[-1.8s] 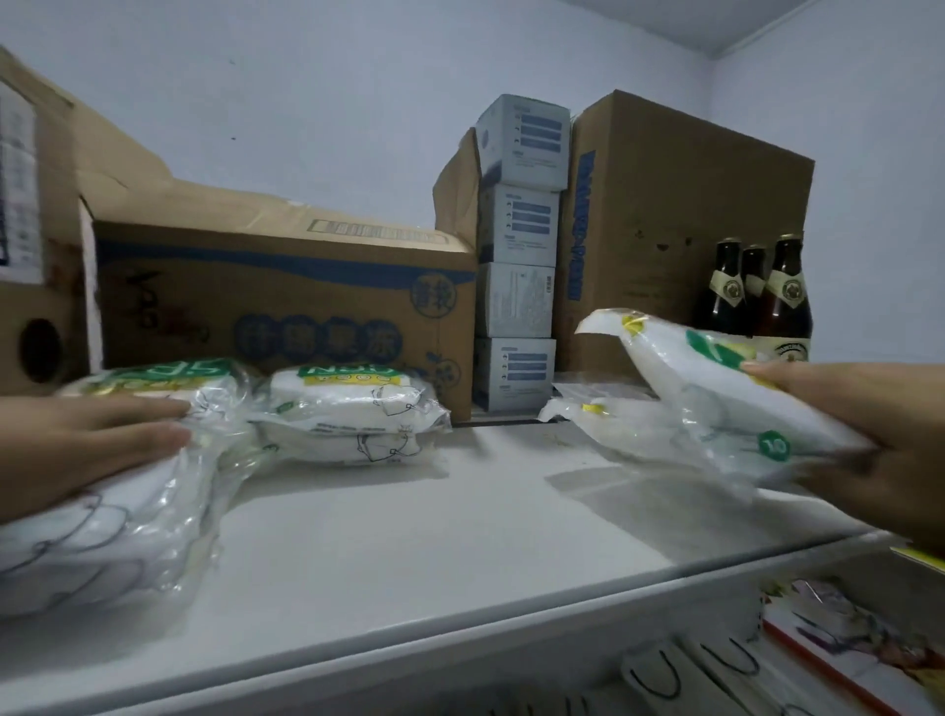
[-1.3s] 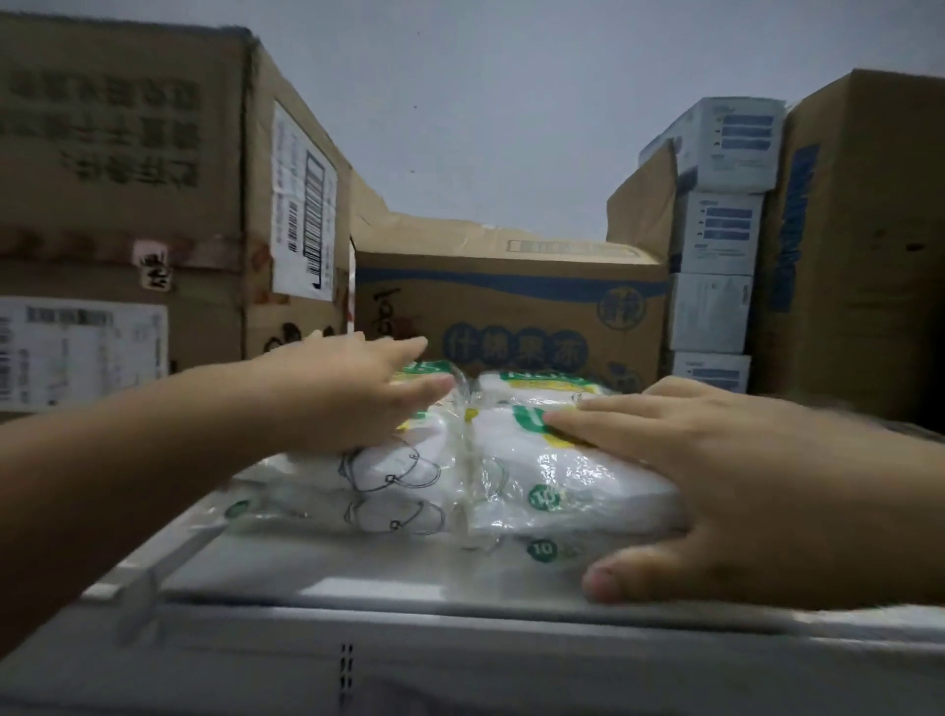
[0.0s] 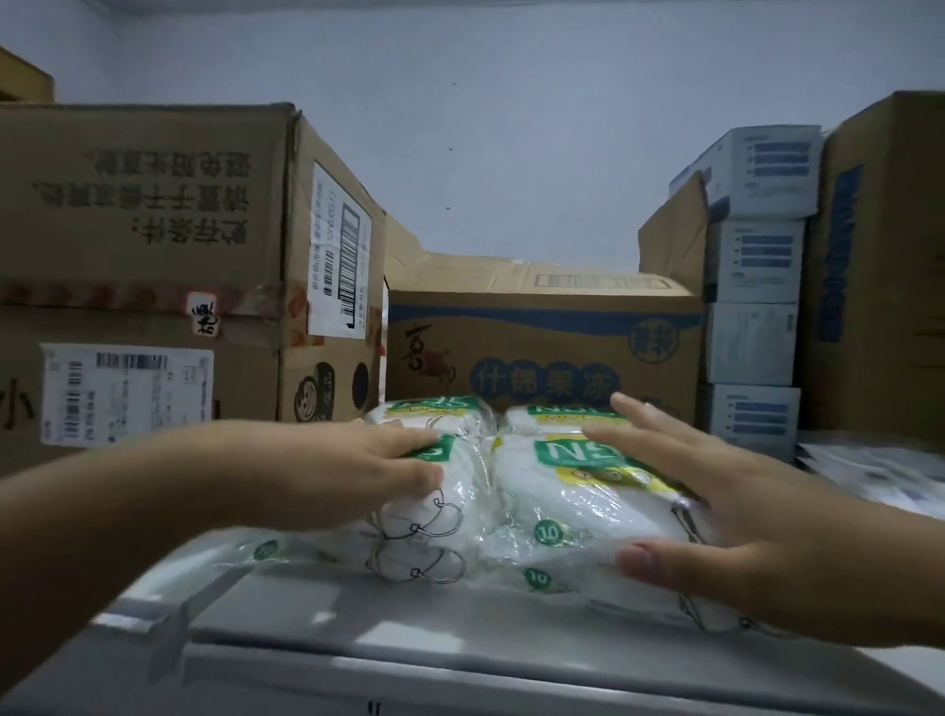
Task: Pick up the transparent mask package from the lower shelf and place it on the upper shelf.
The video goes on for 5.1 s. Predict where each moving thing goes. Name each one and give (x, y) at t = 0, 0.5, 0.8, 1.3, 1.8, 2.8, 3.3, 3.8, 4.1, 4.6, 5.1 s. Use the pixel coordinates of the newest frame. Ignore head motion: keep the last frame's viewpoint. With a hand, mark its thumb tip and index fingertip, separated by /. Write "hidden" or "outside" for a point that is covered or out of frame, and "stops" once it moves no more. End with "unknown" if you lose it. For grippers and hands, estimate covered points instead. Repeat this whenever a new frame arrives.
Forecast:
white and green N95 mask packs: (605, 524) (605, 537) (616, 544) (632, 474) stops
stack of patterned masks in clear wrappers: (842, 475) (842, 475) (842, 475) (842, 475) (842, 475) (903, 504) outside outside outside outside outside
stack of patterned masks in clear wrappers: (908, 469) (908, 469) (908, 469) (908, 469) (908, 469) outside outside outside stops
left hand: (451, 458)/(457, 429) (667, 458)/(636, 444) (696, 485)/(645, 442) (748, 647)/(710, 429) outside (916, 461)/(839, 456) unknown
right hand: (643, 597)/(567, 418) (646, 439)/(625, 412) (645, 441)/(651, 493) (805, 421)/(823, 447) outside outside outside outside outside outside outside

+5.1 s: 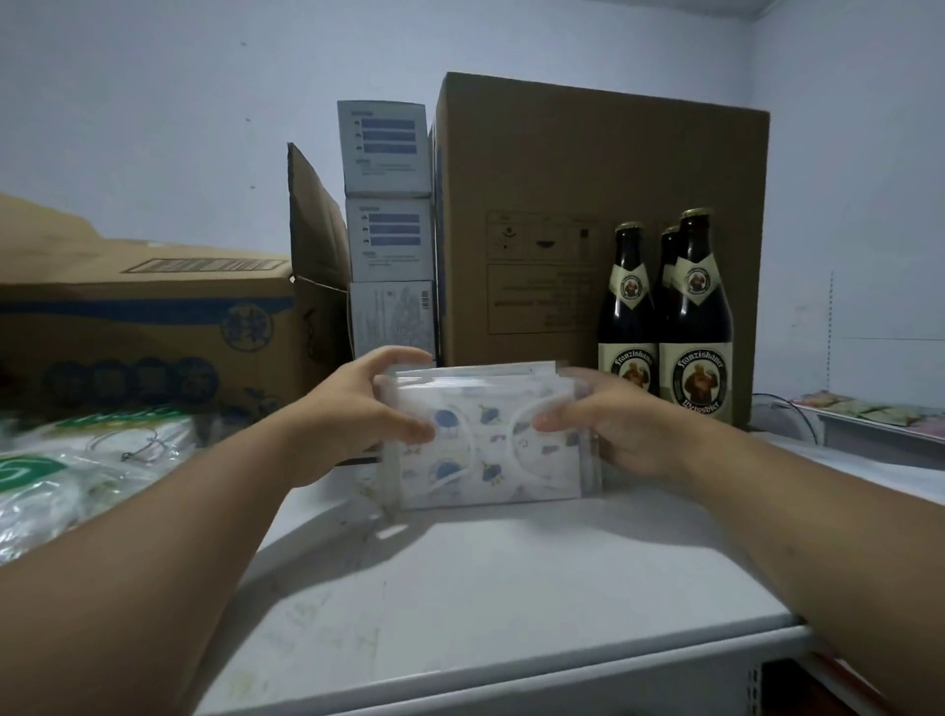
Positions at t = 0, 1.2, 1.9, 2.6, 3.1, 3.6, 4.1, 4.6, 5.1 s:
stack of patterned masks in clear wrappers: (487, 438) (490, 449) (497, 453) stops
stack of patterned masks in clear wrappers: (864, 469) hidden hidden hidden (874, 503) (849, 486) (539, 439) (533, 470) (528, 471)
left hand: (434, 441)/(442, 366) (425, 442)/(406, 445) (479, 477)/(475, 418) (492, 470)/(482, 388) unknown
right hand: (533, 432)/(510, 400) (552, 437)/(557, 441) (511, 474)/(494, 425) (515, 466)/(509, 403) (920, 475)/outside (918, 526)/(860, 472) (602, 444)/(584, 367) (619, 450)/(590, 435) (615, 442)/(614, 443)

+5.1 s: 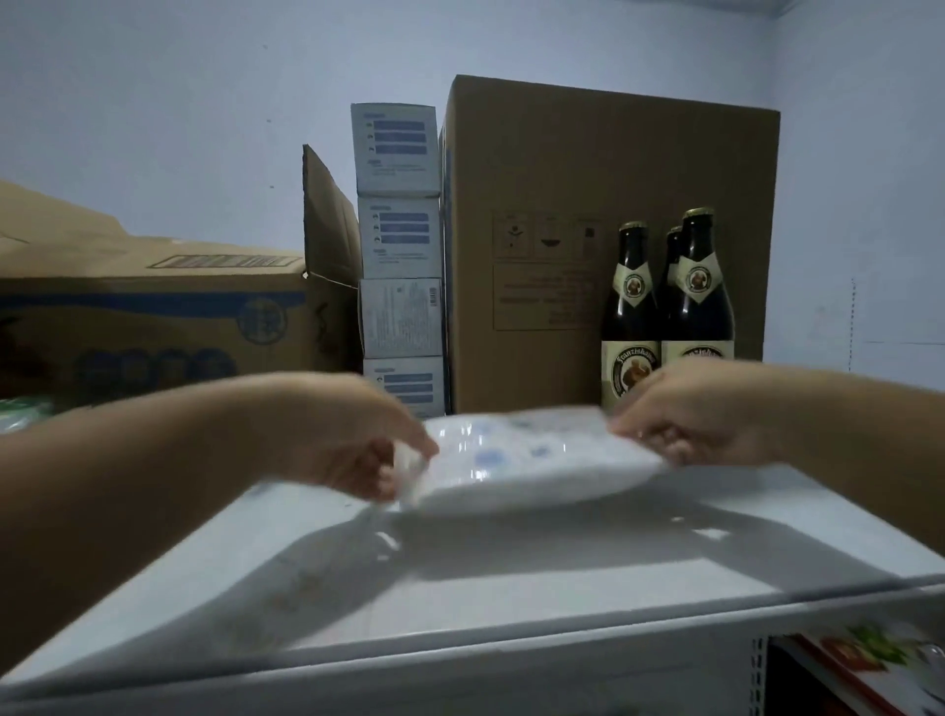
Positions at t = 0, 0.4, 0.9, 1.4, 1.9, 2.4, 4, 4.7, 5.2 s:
stack of patterned masks in clear wrappers: (499, 438) (499, 438) (499, 438) (499, 438) (502, 428) (505, 410) (499, 420) (493, 425) (500, 425)
stack of patterned masks in clear wrappers: (524, 461) (524, 485) (515, 482) (523, 480) stops
left hand: (430, 463)/(424, 443) (468, 438)/(448, 369) (469, 517)/(491, 441) (453, 403)/(448, 396) (459, 432)/(459, 413) (453, 382)/(462, 375) (479, 437)/(490, 444) (452, 420)/(462, 431) (433, 394)/(446, 388)
right hand: (611, 436)/(612, 437) (579, 416)/(579, 376) (575, 507)/(543, 438) (549, 396)/(545, 401) (540, 430)/(533, 417) (552, 390)/(534, 392) (529, 435)/(530, 461) (537, 409)/(516, 426) (538, 398)/(530, 408)

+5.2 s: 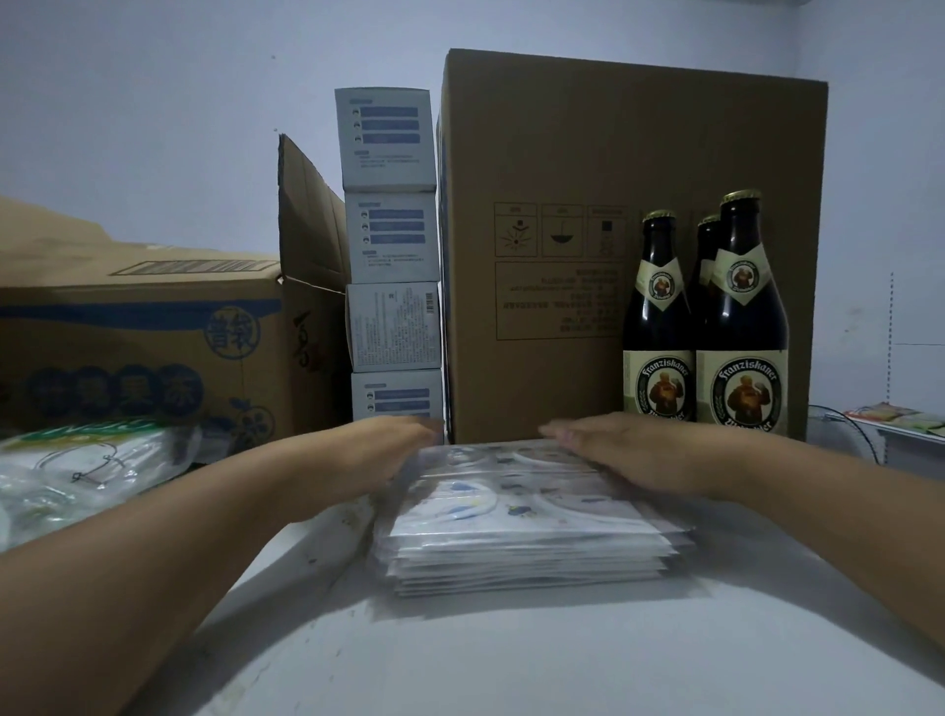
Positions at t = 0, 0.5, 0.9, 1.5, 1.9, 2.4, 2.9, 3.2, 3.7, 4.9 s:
stack of patterned masks in clear wrappers: (492, 458) (492, 458) (492, 458) (492, 458) (511, 462) (508, 466) (497, 461) stops
left hand: (424, 416)/(441, 409) (426, 486)/(426, 465) (438, 461)/(445, 416) (488, 431)/(487, 427) (508, 466)/(502, 462) (507, 477)/(482, 472) (463, 415)/(455, 419) (376, 487)/(395, 486) (472, 541)/(479, 422) (502, 567)/(541, 488)
right hand: (549, 422)/(540, 431) (586, 422)/(597, 443) (565, 410)/(565, 395) (534, 421)/(515, 421) (513, 466)/(508, 455) (514, 470)/(513, 464) (536, 400)/(517, 396) (580, 454)/(592, 487) (600, 540)/(544, 431) (595, 565)/(533, 489)

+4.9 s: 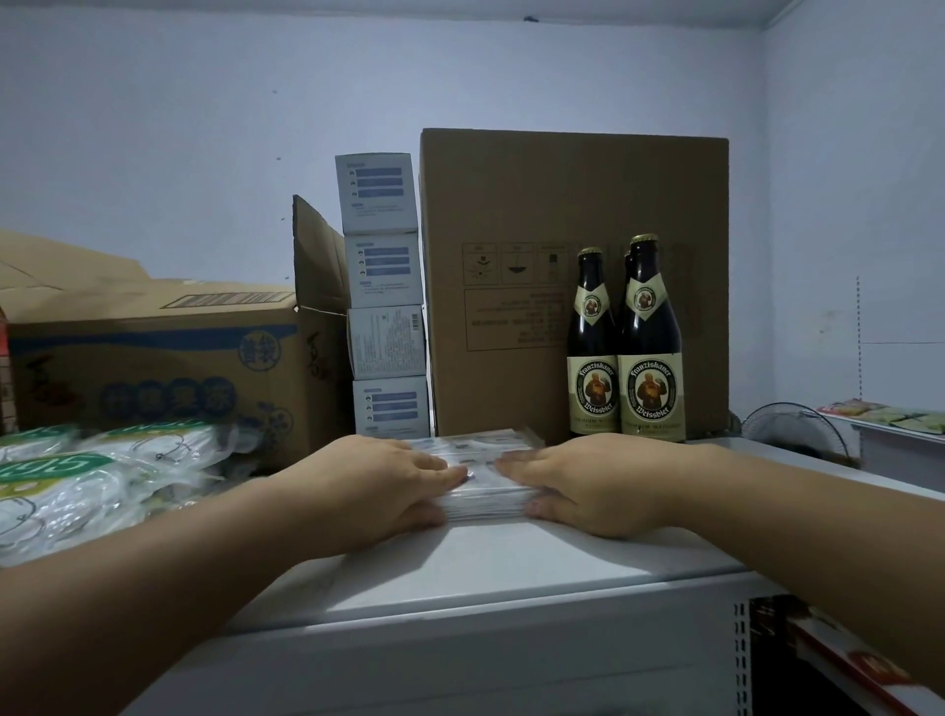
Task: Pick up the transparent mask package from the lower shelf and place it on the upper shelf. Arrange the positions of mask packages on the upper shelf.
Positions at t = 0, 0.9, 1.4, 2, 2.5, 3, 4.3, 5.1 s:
stack of patterned masks in clear wrappers: (487, 487) (464, 475) (464, 475) (464, 475) (464, 475) (464, 475) (464, 475) hidden
left hand: (457, 506)/(488, 456) (354, 402)/(346, 439) (367, 409)/(349, 434) (183, 495)/(230, 410) outside outside outside outside
right hand: (520, 504)/(484, 458) (558, 405)/(565, 420) (556, 397)/(570, 409) (326, 588)/(361, 407) unknown

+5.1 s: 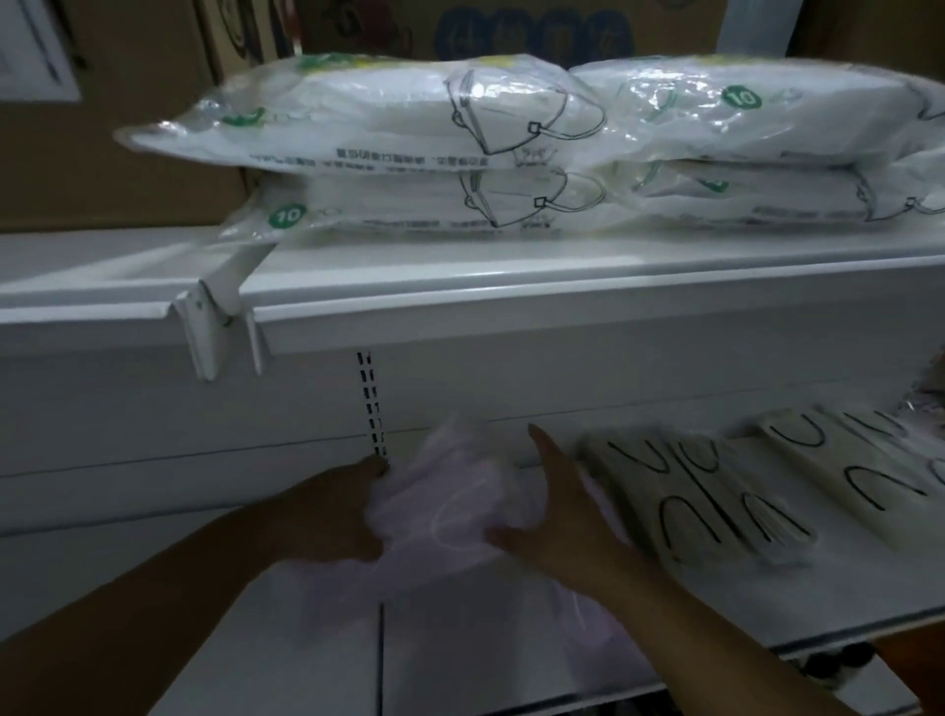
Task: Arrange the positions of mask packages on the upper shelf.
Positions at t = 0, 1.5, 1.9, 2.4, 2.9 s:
stack of wrapped purple masks: (421, 524) (397, 559) (395, 564) (414, 508) (409, 504)
left hand: (386, 549)/(391, 473) (318, 621)/(303, 529) (312, 615)/(308, 542) (330, 533)/(326, 533) (358, 569)/(295, 477)
right hand: (477, 528)/(529, 424) (452, 597)/(468, 512) (461, 596)/(467, 544) (471, 499)/(472, 508) (441, 508)/(483, 464)

